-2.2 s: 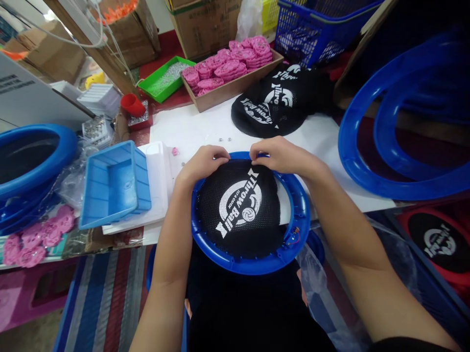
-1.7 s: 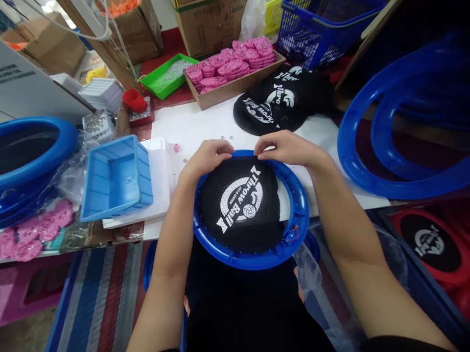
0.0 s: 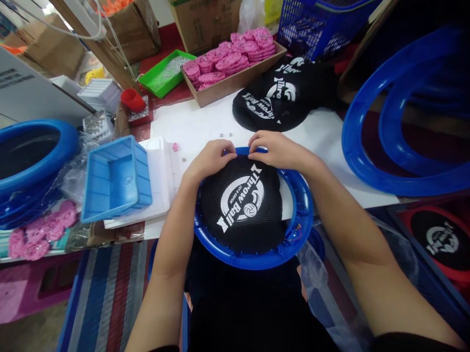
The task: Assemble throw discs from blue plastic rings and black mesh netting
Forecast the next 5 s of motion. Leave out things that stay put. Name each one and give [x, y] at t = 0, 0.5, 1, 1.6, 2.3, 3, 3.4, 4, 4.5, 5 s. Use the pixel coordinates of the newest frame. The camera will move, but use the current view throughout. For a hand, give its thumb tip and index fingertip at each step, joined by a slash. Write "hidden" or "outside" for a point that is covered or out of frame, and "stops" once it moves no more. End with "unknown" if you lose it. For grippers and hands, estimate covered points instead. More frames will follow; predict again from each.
blue plastic ring with pegs: [253, 208] [254, 206] [255, 206] [254, 208] [253, 207] [252, 173] [251, 177] [250, 190] [251, 194] [253, 193]
black Throw Ball mesh: [242, 202] [243, 200] [243, 201] [242, 202] [242, 201] [248, 172] [248, 175] [248, 189] [249, 191] [252, 190]
left hand: [234, 156]/[234, 158] [234, 152]/[235, 155] [232, 154]/[234, 156] [241, 158]/[246, 158] [235, 158]/[242, 159] [217, 166]/[215, 146] [224, 158]/[226, 148] [223, 162]/[224, 158] [225, 163]/[228, 158] [221, 152]/[224, 155]
right hand: [247, 156]/[250, 159] [250, 150]/[250, 154] [252, 152]/[252, 155] [248, 151]/[250, 154] [252, 149]/[251, 150] [263, 133]/[259, 122] [261, 153]/[263, 150] [261, 163]/[265, 160] [267, 155]/[272, 156] [272, 148]/[275, 151]

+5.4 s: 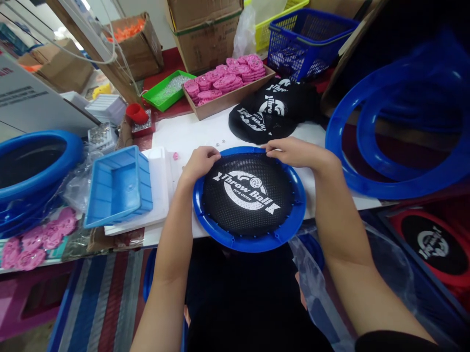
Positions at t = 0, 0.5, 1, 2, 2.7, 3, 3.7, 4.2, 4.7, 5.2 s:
left hand: [218, 157]/[221, 160] [218, 158]/[221, 160] [218, 159]/[220, 160] [224, 158]/[225, 160] [224, 158]/[226, 160] [225, 158]/[226, 160] [225, 158]/[226, 160] [225, 157]/[227, 160] [229, 158]/[231, 161] [230, 164]/[233, 160]
right hand: [266, 154]/[265, 159] [266, 154]/[265, 160] [269, 154]/[264, 159] [272, 154]/[272, 157] [276, 158]/[276, 163] [279, 156]/[279, 161] [278, 159]/[278, 163] [262, 153]/[261, 156] [257, 153]/[258, 157] [258, 155]/[258, 157]

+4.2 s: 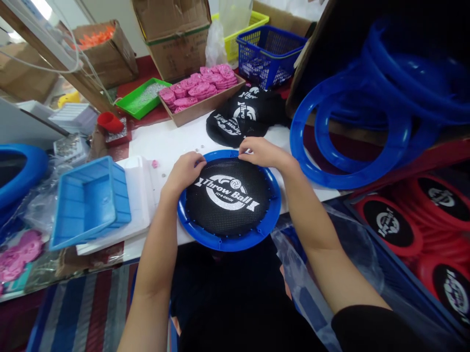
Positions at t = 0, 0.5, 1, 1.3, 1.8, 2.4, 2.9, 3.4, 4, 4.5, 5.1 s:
left hand: [205, 162]/[206, 166] [209, 163]/[210, 166] [210, 169]/[212, 165] [212, 169]/[213, 169] [208, 161]/[213, 163] [208, 161]/[212, 162] [211, 162]/[214, 163] [214, 159]/[216, 162] [215, 157]/[216, 161] [209, 159]/[214, 156] [209, 165]/[213, 164]
right hand: [239, 157]/[238, 159] [234, 157]/[235, 160] [234, 158]/[235, 161] [235, 159]/[237, 162] [236, 156]/[237, 160] [235, 158]/[237, 161] [228, 157]/[228, 160] [227, 156]/[229, 160] [229, 155]/[229, 159] [240, 135]/[238, 139] [242, 157]/[240, 160]

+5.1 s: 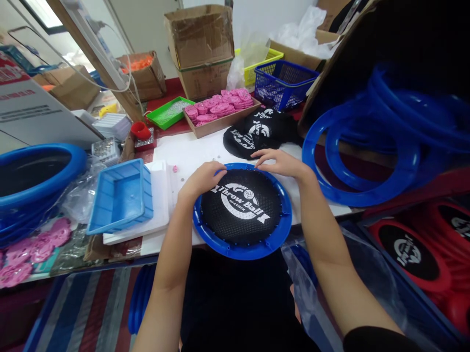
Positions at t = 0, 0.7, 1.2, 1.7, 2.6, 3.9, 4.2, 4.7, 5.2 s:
blue plastic ring with pegs: [242, 210] [243, 211] [243, 210] [244, 210] [238, 209] [222, 227] [211, 227] [234, 232] [238, 226]
black Throw Ball mesh: [241, 205] [241, 207] [242, 206] [242, 206] [238, 204] [222, 230] [211, 230] [234, 226] [237, 221]
smooth blue plastic cover ring: hidden hidden hidden hidden hidden hidden outside [442, 107] [459, 100]
left hand: [226, 173]/[229, 172] [218, 173]/[225, 175] [212, 197]/[217, 193] [204, 218]/[206, 205] [229, 251]/[222, 239] [203, 249]/[193, 240] [198, 247]/[187, 241] [228, 260]/[225, 246] [249, 276]/[236, 252]
right hand: [256, 168]/[254, 170] [257, 172]/[257, 176] [256, 175]/[257, 178] [255, 175]/[257, 177] [272, 203]/[279, 189] [265, 229]/[271, 220] [278, 232]/[269, 215] [415, 103]/[419, 94] outside

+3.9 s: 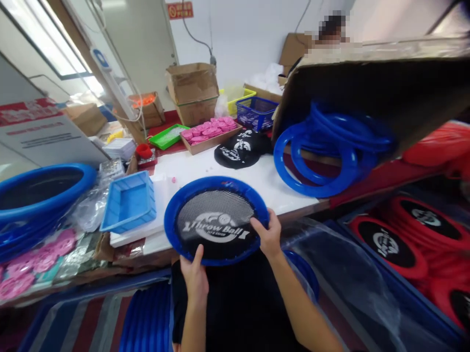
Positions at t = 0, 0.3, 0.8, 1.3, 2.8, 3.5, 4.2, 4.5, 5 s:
blue plastic ring with pegs: [217, 222] [207, 227] [227, 228] [230, 220] [217, 220] [221, 227] [230, 228] [233, 225] [233, 225]
black Throw Ball mesh: [217, 225] [207, 230] [227, 223] [229, 215] [213, 208] [215, 211] [225, 212] [230, 213] [232, 222]
smooth blue plastic cover ring: hidden [352, 127] [348, 124] [310, 118] [196, 221] [197, 227] [208, 228] [214, 227] [228, 226]
left hand: [201, 244]/[192, 239] [196, 244]/[186, 241] [223, 251]/[221, 243] [240, 257]/[230, 245] [230, 241]/[226, 229] [209, 238]/[220, 234] [212, 238]/[225, 232] [206, 236]/[223, 230] [228, 256]/[221, 262]
right hand: [251, 218]/[256, 212] [259, 217]/[253, 206] [337, 123]/[339, 117] [367, 157]/[376, 154] [255, 239]/[230, 219] [267, 232]/[242, 217] [272, 234]/[244, 219] [268, 252]/[240, 230] [258, 271]/[243, 268]

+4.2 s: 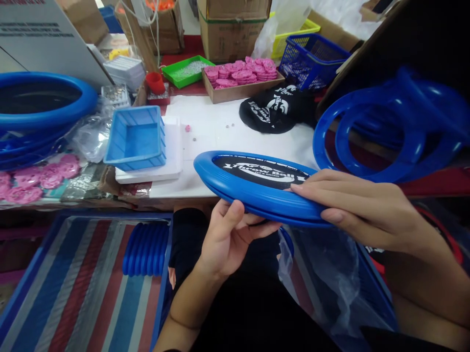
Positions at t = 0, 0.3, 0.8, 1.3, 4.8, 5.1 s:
blue plastic ring with pegs: [264, 193] [267, 191] [246, 191] [245, 191] [225, 236] [235, 231]
black Throw Ball mesh: [262, 173] [265, 176] [246, 187] [245, 192] [231, 223] [234, 221]
smooth blue plastic cover ring: [264, 186] [269, 187] [246, 190] [247, 190] [231, 230] [240, 224]
left hand: [242, 199]/[250, 196] [230, 195]/[245, 193] [236, 218]/[226, 221] [228, 226]/[218, 220] [190, 222]/[192, 224] [191, 221]/[189, 226]
right hand: [318, 213]/[300, 186] [304, 230]/[283, 199] [260, 237]/[247, 232] [288, 207]/[283, 209] [266, 251]/[253, 227] [280, 240]/[265, 213]

